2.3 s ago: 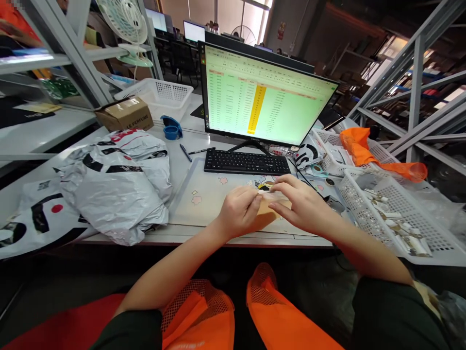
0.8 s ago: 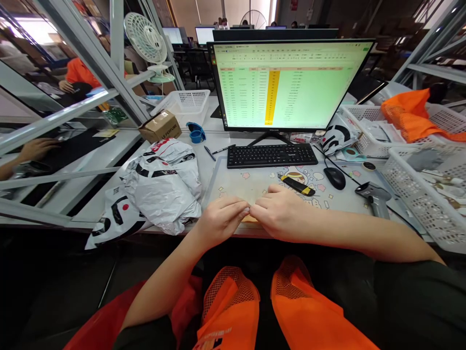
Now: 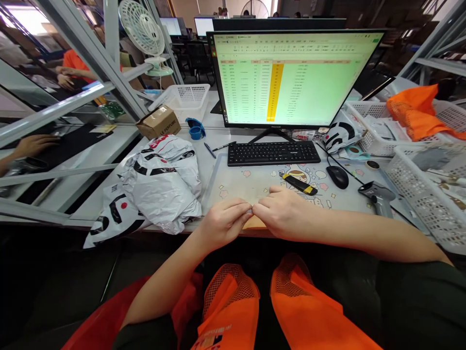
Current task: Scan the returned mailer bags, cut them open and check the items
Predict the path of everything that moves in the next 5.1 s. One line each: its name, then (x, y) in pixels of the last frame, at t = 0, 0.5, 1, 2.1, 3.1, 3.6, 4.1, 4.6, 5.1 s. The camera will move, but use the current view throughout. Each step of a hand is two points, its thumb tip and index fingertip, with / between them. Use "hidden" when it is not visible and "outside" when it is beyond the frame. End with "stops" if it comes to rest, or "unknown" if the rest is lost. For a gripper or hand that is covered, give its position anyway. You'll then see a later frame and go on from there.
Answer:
beige foam sleeve: (253, 223) (254, 224) (254, 221) (264, 209) (415, 266) outside outside hidden hidden
left hand: (250, 213)/(255, 216) (250, 218)/(254, 218) (249, 212)/(252, 215) (243, 190)/(243, 193) (285, 182)/(282, 183) (267, 177)/(270, 178) (273, 179)/(273, 183) (265, 172)/(265, 177) (265, 174)/(264, 179)
right hand: (258, 214)/(263, 219) (256, 219)/(265, 223) (259, 215)/(268, 217) (289, 232)/(284, 208) unknown

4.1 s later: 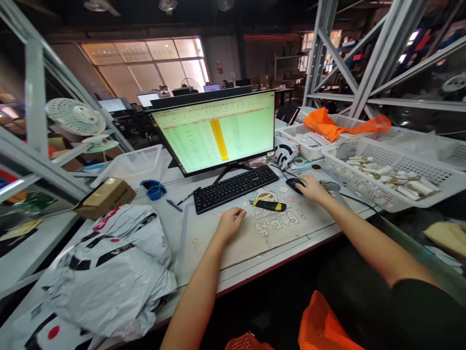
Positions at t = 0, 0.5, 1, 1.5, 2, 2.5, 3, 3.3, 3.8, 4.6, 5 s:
left hand: (244, 211)/(247, 215) (236, 207)/(238, 212) (237, 208)/(238, 214) (229, 206)/(231, 209) (224, 205)/(227, 207) (222, 202)/(216, 197) (220, 205)/(214, 198) (220, 206)/(214, 198) (220, 206)/(214, 198) (221, 205)/(212, 197) (223, 204)/(216, 198)

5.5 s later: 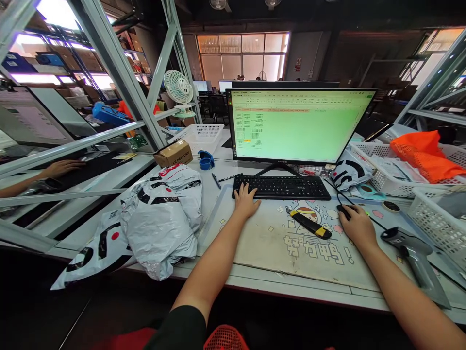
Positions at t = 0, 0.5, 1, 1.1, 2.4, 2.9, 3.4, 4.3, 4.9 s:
small white mailer bag: (160, 233) (160, 233) (160, 233) (160, 233) (163, 235) (250, 242) (232, 261) (220, 271) (225, 269)
grey barcode scanner: (413, 256) (413, 256) (413, 256) (413, 256) (401, 244) (407, 246) (347, 297) (420, 262) (429, 261)
black computer mouse: (345, 212) (345, 212) (345, 212) (346, 212) (353, 217) stops
left hand: (260, 201)/(256, 189) (260, 201)/(256, 189) (262, 200)/(256, 189) (262, 200)/(257, 189) (152, 225)/(96, 232) (236, 244)/(242, 251) (223, 248)/(220, 254) (198, 255)/(204, 253) (212, 244)/(206, 232)
right hand: (341, 211)/(343, 206) (341, 211)/(343, 205) (341, 211)/(343, 205) (341, 211)/(343, 205) (394, 226)/(389, 213) (404, 250)/(417, 259) (342, 325)/(324, 287) (413, 260)/(421, 268) (304, 195)/(306, 190)

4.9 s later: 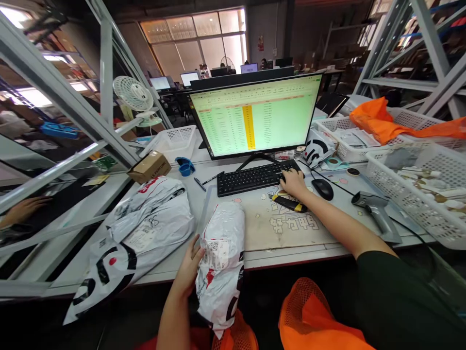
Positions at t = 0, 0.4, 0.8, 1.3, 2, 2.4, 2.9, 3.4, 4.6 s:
small white mailer bag: (221, 261) (222, 258) (231, 232) (239, 241) (254, 236) (239, 237) (242, 242) (239, 245) outside
black and yellow utility knife: (288, 203) (288, 203) (283, 200) (284, 202) (272, 249) (328, 190) (319, 206) stops
left hand: (204, 243)/(199, 234) (218, 233)/(204, 219) (233, 247)/(239, 226) (214, 254)/(208, 241) (236, 245)/(239, 245) (223, 257)/(224, 263) (243, 234)/(237, 247) (208, 218)/(205, 230) (256, 254)/(240, 214)
right hand: (280, 180)/(282, 175) (277, 179)/(281, 177) (283, 200)/(285, 191) (279, 193)/(281, 185) (280, 262)/(272, 246) (328, 196)/(328, 188) (249, 255)/(246, 234) (286, 263)/(288, 266) (274, 242)/(272, 215)

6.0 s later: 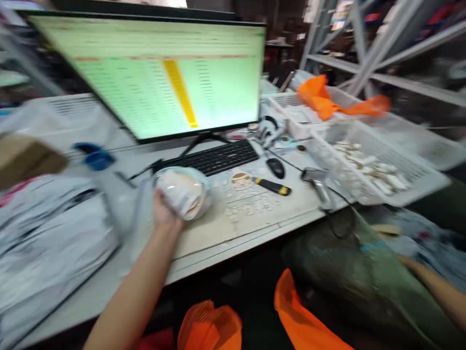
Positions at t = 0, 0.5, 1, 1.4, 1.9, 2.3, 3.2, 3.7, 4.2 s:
clear zip pouch with pale blue trim: (182, 193) (181, 201) (183, 247) (195, 239) (213, 232) (206, 258) (224, 260) (208, 272) (175, 242)
beige bra pads: (182, 193) (179, 200) (186, 243) (198, 237) (214, 232) (207, 256) (226, 255) (212, 268) (196, 256)
left hand: (154, 189)/(177, 181) (156, 194)/(172, 186) (148, 235)/(158, 222) (169, 235)/(164, 226) (202, 231)/(184, 215) (185, 243)/(185, 225) (228, 276)/(219, 239) (214, 282)/(177, 265) (208, 263)/(179, 257)

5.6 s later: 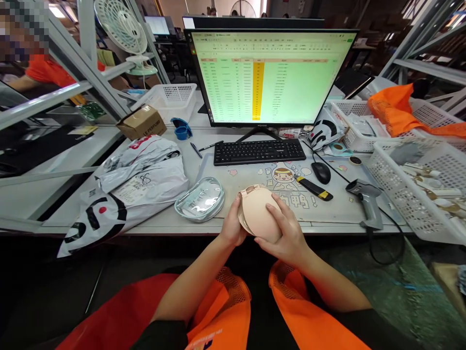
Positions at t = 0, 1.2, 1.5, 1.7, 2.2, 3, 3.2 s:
clear zip pouch with pale blue trim: (199, 199) (212, 201) (228, 210) (253, 221) (251, 218) (240, 260) (243, 284)
beige bra pads: (260, 213) (266, 201) (269, 209) (254, 219) (250, 216) (237, 259) (235, 282)
left hand: (240, 192)/(256, 189) (211, 217)/(202, 192) (226, 228)/(217, 198) (245, 241)/(244, 209) (236, 232)/(233, 204) (219, 256)/(230, 223) (217, 274)/(234, 236)
right hand: (257, 237)/(266, 205) (273, 203)/(274, 194) (275, 207)/(270, 197) (264, 216)/(264, 206) (260, 214)/(261, 199) (259, 261)/(252, 242) (260, 274)/(244, 263)

